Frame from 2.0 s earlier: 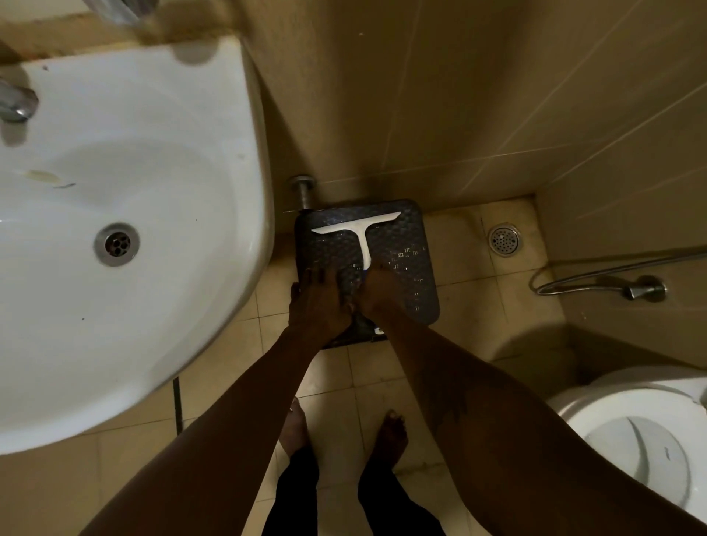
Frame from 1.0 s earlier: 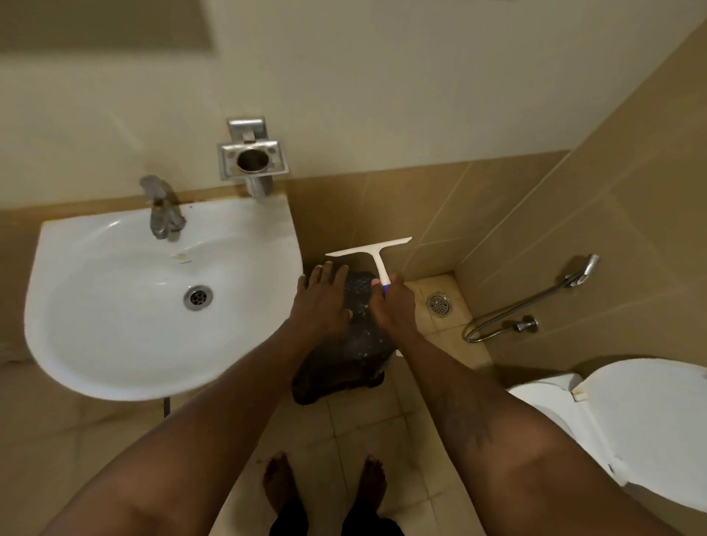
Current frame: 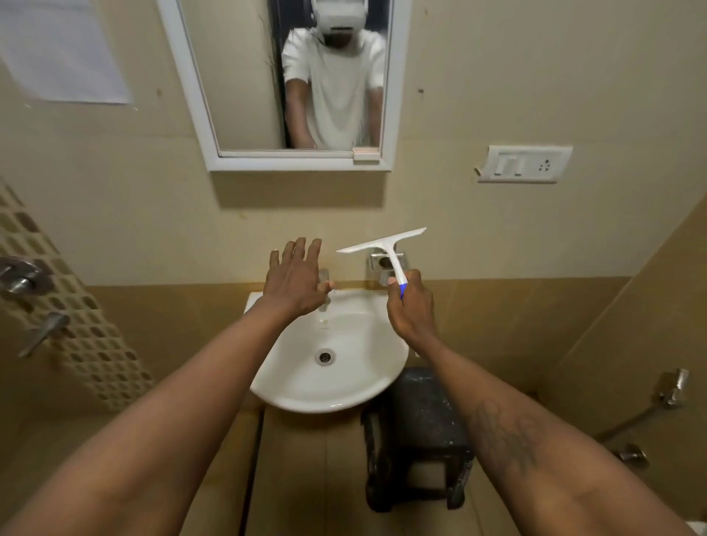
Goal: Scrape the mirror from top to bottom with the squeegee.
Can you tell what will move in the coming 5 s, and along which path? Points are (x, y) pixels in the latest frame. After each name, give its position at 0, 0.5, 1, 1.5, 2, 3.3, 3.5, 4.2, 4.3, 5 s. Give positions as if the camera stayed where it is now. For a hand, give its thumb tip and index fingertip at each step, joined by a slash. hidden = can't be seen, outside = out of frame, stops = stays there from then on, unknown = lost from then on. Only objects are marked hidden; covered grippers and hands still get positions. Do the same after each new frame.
white squeegee with blue grip: (397, 265) (327, 165) (333, 30) outside outside (337, 1) (335, 33) outside outside outside
left hand: (330, 276)/(313, 233) (255, 161)/(227, 106) (228, 15)/outside outside outside outside outside outside outside outside
right hand: (393, 278)/(401, 287) (321, 183)/(330, 196) (326, 34)/(339, 39) outside outside (315, 19)/(327, 35) (319, 51)/(331, 59) outside outside outside

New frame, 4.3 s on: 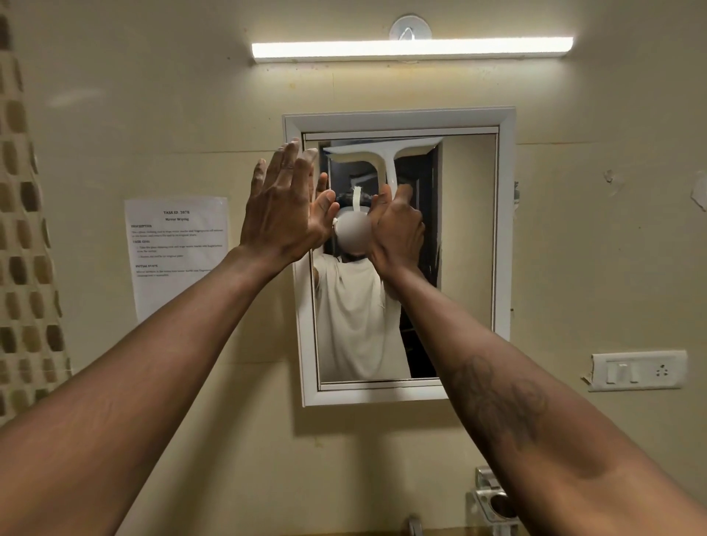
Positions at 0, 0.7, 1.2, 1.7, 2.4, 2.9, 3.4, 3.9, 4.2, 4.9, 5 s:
white squeegee with blue grip: (391, 176) (384, 187) (381, 263) (373, 175) (370, 205) (373, 258) (374, 314) (388, 210) (379, 181) (390, 237) (393, 255)
left hand: (329, 195)/(310, 153) (320, 197)/(302, 158) (313, 222)/(304, 182) (296, 206)/(286, 161) (296, 220)/(287, 175) (299, 246)/(287, 201) (310, 277)/(300, 238) (308, 258)/(298, 216) (306, 248)/(295, 202) (311, 259)/(302, 220) (313, 264)/(303, 226)
right hand: (387, 190)/(391, 198) (375, 205)/(383, 212) (368, 277)/(379, 285) (368, 185)/(370, 199) (360, 219)/(373, 230) (360, 269)/(373, 286) (369, 327)/(374, 336) (385, 217)/(372, 234) (381, 188)/(368, 205) (389, 249)/(377, 265) (392, 266)/(381, 281)

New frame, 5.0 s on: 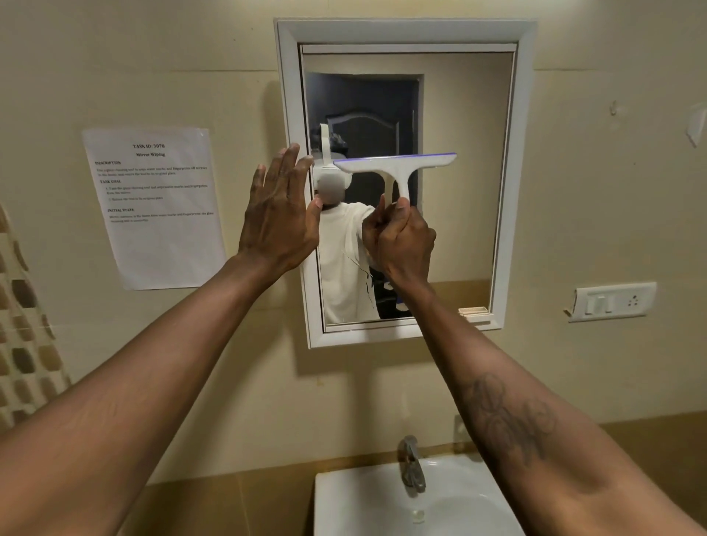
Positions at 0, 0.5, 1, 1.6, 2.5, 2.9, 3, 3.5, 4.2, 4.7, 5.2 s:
white squeegee with blue grip: (403, 190) (409, 234) (390, 217) (386, 299) (383, 323) (385, 297) (384, 299) (381, 353) (413, 283) (427, 270) (431, 323)
left hand: (319, 200)/(306, 157) (321, 215)/(309, 176) (309, 239)/(300, 198) (302, 253)/(297, 209) (295, 284)/(304, 239) (301, 290)/(312, 244) (302, 291)/(314, 247) (304, 313)/(316, 268) (322, 304)/(331, 257) (355, 292)/(362, 248) (368, 303)/(375, 259)
right hand: (403, 202)/(388, 220) (411, 238)/(397, 255) (392, 229)/(382, 242) (388, 310)/(379, 318) (386, 336)/(377, 355) (387, 309)/(378, 319) (386, 310)/(379, 319) (384, 364)/(376, 385) (418, 296)/(404, 310) (431, 285)/(415, 297) (436, 335)/(426, 359)

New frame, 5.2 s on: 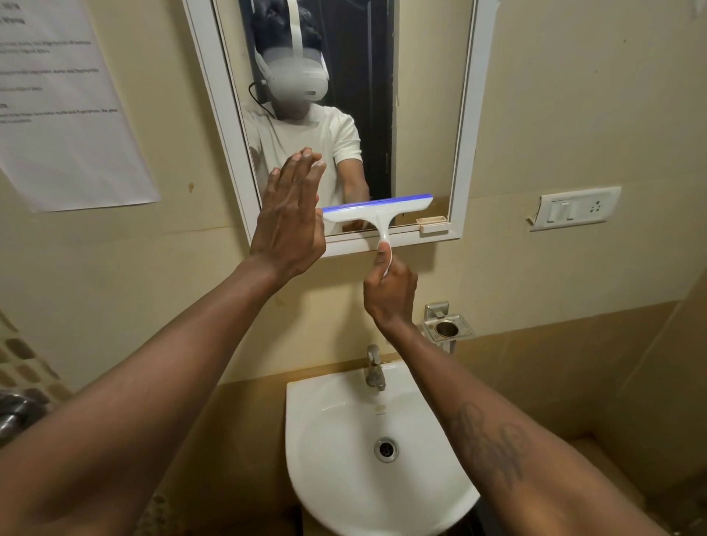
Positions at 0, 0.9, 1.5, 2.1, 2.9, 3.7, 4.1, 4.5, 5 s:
white squeegee with blue grip: (383, 234) (396, 168) (403, 164) (411, 230) (391, 253) outside outside outside outside
left hand: (312, 214)/(317, 162) (317, 202)/(324, 147) (322, 202)/(330, 148) (316, 222)/(325, 166) (306, 222)/(315, 159) outside outside outside outside
right hand: (388, 246)/(378, 271) (399, 178)/(385, 197) (408, 177)/(390, 193) (414, 240)/(400, 270) (394, 256)/(406, 296) outside/(363, 7) outside outside outside

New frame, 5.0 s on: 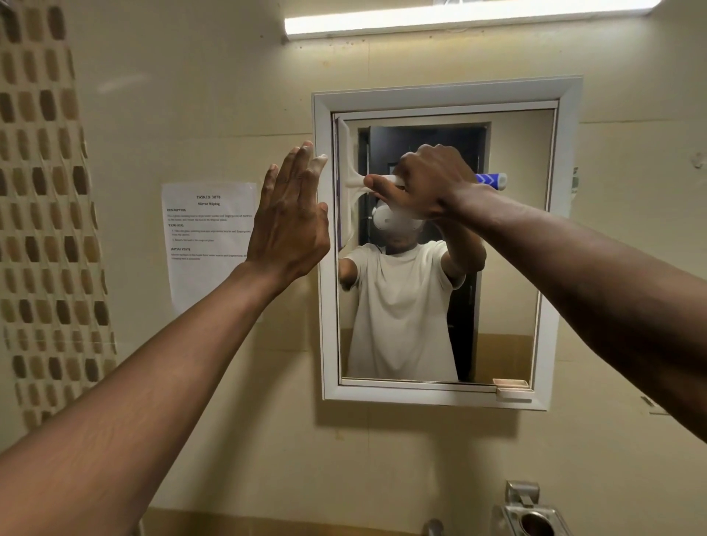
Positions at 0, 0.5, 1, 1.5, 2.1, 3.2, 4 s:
white squeegee with blue grip: (371, 181) (425, 180) (486, 186) (523, 189) (513, 232) (470, 206) (444, 179)
left hand: (316, 208)/(317, 155) (345, 208)/(333, 157) (376, 222)/(362, 165) (405, 228)/(386, 169) (386, 226)/(369, 172) (374, 226)/(366, 162) (365, 213)/(348, 165)
right hand: (370, 182)/(418, 192) (430, 180)/(475, 197) (487, 187)/(524, 211) (524, 186)/(543, 223) (515, 233)/(513, 279) (477, 198)/(497, 211) (441, 173)/(471, 185)

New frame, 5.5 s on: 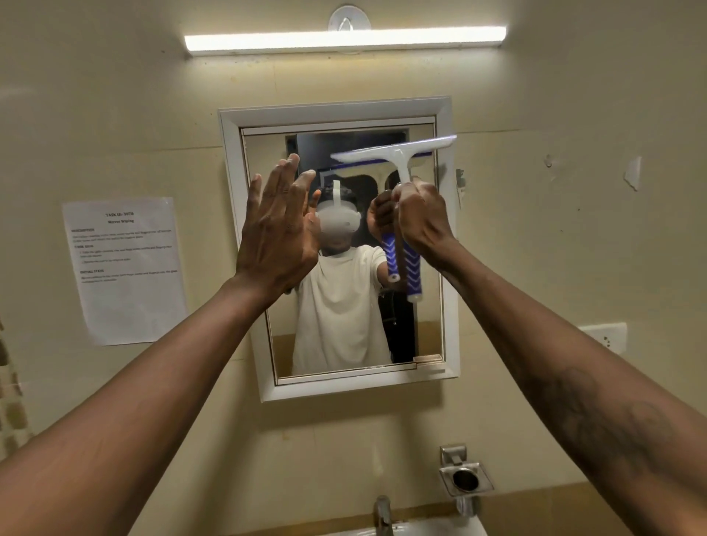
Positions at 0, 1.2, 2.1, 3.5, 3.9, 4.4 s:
white squeegee with blue grip: (404, 177) (370, 157) (380, 227) (384, 259) (350, 165) (351, 269)
left hand: (316, 221)/(305, 171) (282, 229)/(265, 182) (278, 239)/(260, 194) (282, 238)/(264, 191) (260, 228)/(250, 184) (252, 253)/(249, 211)
right hand: (399, 185)/(384, 204) (373, 164)/(358, 201) (382, 233)/(363, 266) (388, 267)/(368, 292) (351, 171)/(333, 207) (352, 280)/(344, 287)

